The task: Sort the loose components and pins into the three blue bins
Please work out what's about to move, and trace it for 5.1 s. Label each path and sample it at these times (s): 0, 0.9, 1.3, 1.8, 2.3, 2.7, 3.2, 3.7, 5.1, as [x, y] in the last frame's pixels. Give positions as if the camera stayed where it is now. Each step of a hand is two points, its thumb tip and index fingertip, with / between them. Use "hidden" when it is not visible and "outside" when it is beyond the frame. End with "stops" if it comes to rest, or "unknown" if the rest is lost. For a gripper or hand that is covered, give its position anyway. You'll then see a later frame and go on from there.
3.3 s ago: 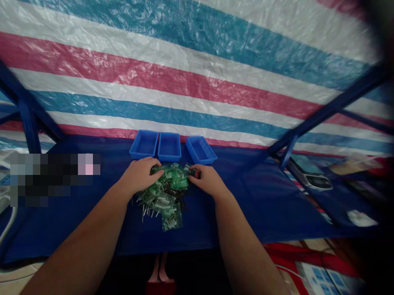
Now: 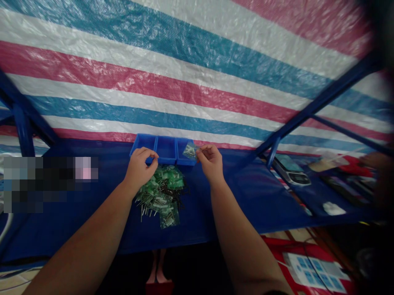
small green bag of parts: hidden [165, 170] [165, 168] [169, 161] [184, 152] [183, 151] [183, 151] [183, 151] hidden
small green bag of parts: hidden hidden hidden hidden [153, 169] [152, 171] [154, 168] [167, 163] [184, 151]
left hand: [154, 159]/[158, 158] [159, 165]/[163, 164] [165, 170]/[169, 165] [163, 162]/[163, 157] [155, 170]/[155, 166] [154, 174]/[155, 169] [155, 166]/[155, 167] [164, 160]/[164, 159] [153, 163]/[155, 162]
right hand: [197, 151]/[201, 150] [174, 175]/[168, 169] [178, 166]/[173, 164] [177, 164]/[175, 163] [191, 154]/[190, 149] [187, 157]/[185, 156] [183, 158]/[181, 158] [174, 168]/[169, 162] [176, 168]/[172, 162]

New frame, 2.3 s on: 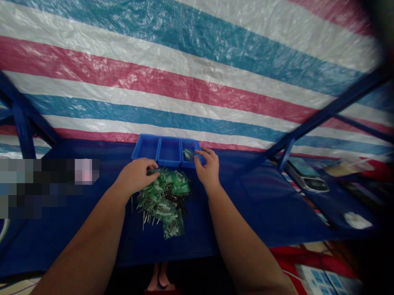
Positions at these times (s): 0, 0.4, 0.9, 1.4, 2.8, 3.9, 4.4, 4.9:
small green bag of parts: [156, 173] [154, 174] [156, 172] [171, 167] [189, 153] [189, 153] hidden hidden
small green bag of parts: hidden hidden hidden hidden [162, 172] [171, 167] [185, 154] [188, 155]
left hand: [157, 173]/[158, 169] [157, 177]/[158, 172] [158, 170]/[158, 171] [167, 163]/[167, 162] [156, 166]/[158, 165] [167, 164]/[165, 163] [169, 178]/[171, 174] [168, 179]/[170, 178]
right hand: [196, 156]/[196, 151] [192, 160]/[189, 159] [188, 161]/[186, 161] [178, 172]/[173, 166] [180, 171]/[176, 165] [178, 168]/[176, 165] [191, 158]/[190, 155] [194, 158]/[194, 157]

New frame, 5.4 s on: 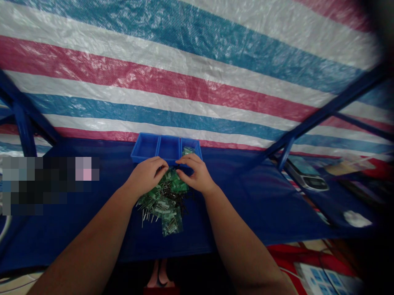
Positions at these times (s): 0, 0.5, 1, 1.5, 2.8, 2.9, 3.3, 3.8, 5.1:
small green bag of parts: [172, 173] [177, 168] [188, 154] [188, 153] hidden hidden hidden hidden hidden
small green bag of parts: hidden hidden hidden [164, 176] [190, 152] [189, 153] [188, 152] [190, 153] hidden
small green bag of parts: hidden hidden hidden hidden hidden hidden [176, 177] [176, 180] [191, 154]
left hand: [167, 168]/[168, 171] [169, 167]/[171, 162] [162, 174]/[167, 172] [166, 180]/[169, 176] [163, 168]/[165, 169] [163, 169]/[166, 169] [164, 180]/[168, 175] [168, 182]/[172, 179] [168, 172]/[170, 168]
right hand: [178, 170]/[176, 163] [185, 164]/[184, 163] [193, 159]/[190, 156] [185, 161]/[184, 160] [193, 155]/[195, 150] [190, 157]/[193, 151] [191, 161]/[187, 157] [179, 185]/[174, 176] [201, 151]/[201, 151]

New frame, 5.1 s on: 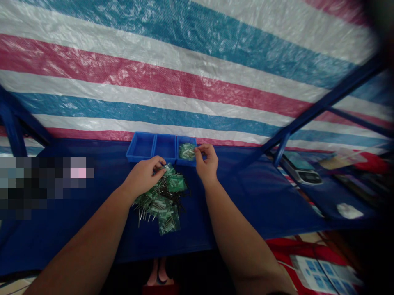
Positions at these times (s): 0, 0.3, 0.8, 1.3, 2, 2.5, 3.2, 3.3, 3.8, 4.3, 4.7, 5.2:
small green bag of parts: [169, 171] [169, 171] [169, 170] [168, 161] [186, 150] [185, 150] [186, 150] [186, 150] hidden hidden hidden hidden
small green bag of parts: [177, 184] [177, 184] [177, 184] [177, 184] [177, 184] [177, 184] [175, 181] [175, 180] [186, 149] stops
left hand: [164, 170]/[166, 166] [165, 171]/[166, 168] [166, 170]/[167, 167] [165, 160]/[161, 156] [161, 160]/[160, 158] [158, 163]/[158, 161] [162, 174]/[164, 173] [162, 174]/[164, 174] [162, 174]/[163, 173] [159, 174]/[162, 172] [154, 181]/[160, 173] [154, 180]/[162, 173]
right hand: [197, 149]/[197, 149] [194, 152]/[193, 151] [185, 156]/[186, 157] [179, 169]/[171, 163] [191, 152]/[192, 147] [186, 152]/[186, 147] [181, 182]/[173, 177] [182, 174]/[173, 172] [192, 152]/[189, 148] [185, 154]/[183, 152] [182, 166]/[178, 165] [176, 190]/[170, 179]

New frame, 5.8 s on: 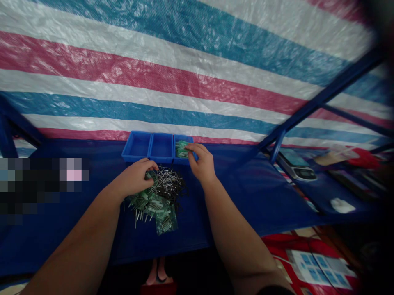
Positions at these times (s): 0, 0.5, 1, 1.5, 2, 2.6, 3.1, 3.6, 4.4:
small green bag of parts: [151, 175] [148, 174] [150, 172] [163, 167] [164, 167] [166, 169] [182, 149] stops
left hand: [150, 178]/[158, 171] [151, 177]/[153, 168] [152, 176]/[157, 166] [162, 166]/[158, 159] [163, 166]/[158, 161] [165, 168]/[161, 164] [161, 163]/[158, 161] [157, 166]/[157, 164] [146, 181]/[146, 169]
right hand: [189, 151]/[183, 147] [181, 156]/[181, 151] [179, 160]/[174, 157] [169, 167]/[166, 163] [168, 169]/[164, 165] [170, 169]/[169, 168] [190, 150]/[188, 147] [185, 158]/[183, 160] [183, 155]/[182, 153]

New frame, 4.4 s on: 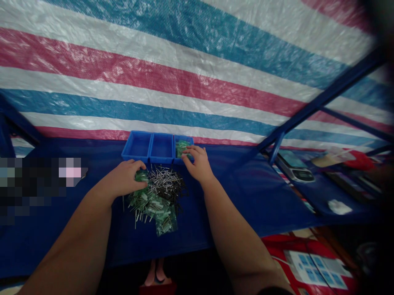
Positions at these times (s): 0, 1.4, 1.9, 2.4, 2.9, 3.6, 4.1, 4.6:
small green bag of parts: [142, 177] [171, 161] [181, 149] [182, 148] [184, 148] [184, 148] hidden hidden
small green bag of parts: hidden hidden hidden [141, 176] [142, 175] [169, 162] [185, 149] [182, 148]
left hand: [146, 182]/[146, 170] [160, 161]/[157, 159] [163, 166]/[161, 164] [147, 180]/[146, 172] [141, 175]/[143, 168] [162, 162]/[161, 160] [168, 170]/[168, 168] [171, 177]/[171, 172]
right hand: [183, 156]/[182, 153] [177, 161]/[177, 158] [183, 150]/[181, 148] [180, 152]/[181, 147] [186, 152]/[188, 146] [173, 164]/[168, 160] [191, 150]/[195, 140] [187, 154]/[185, 152]

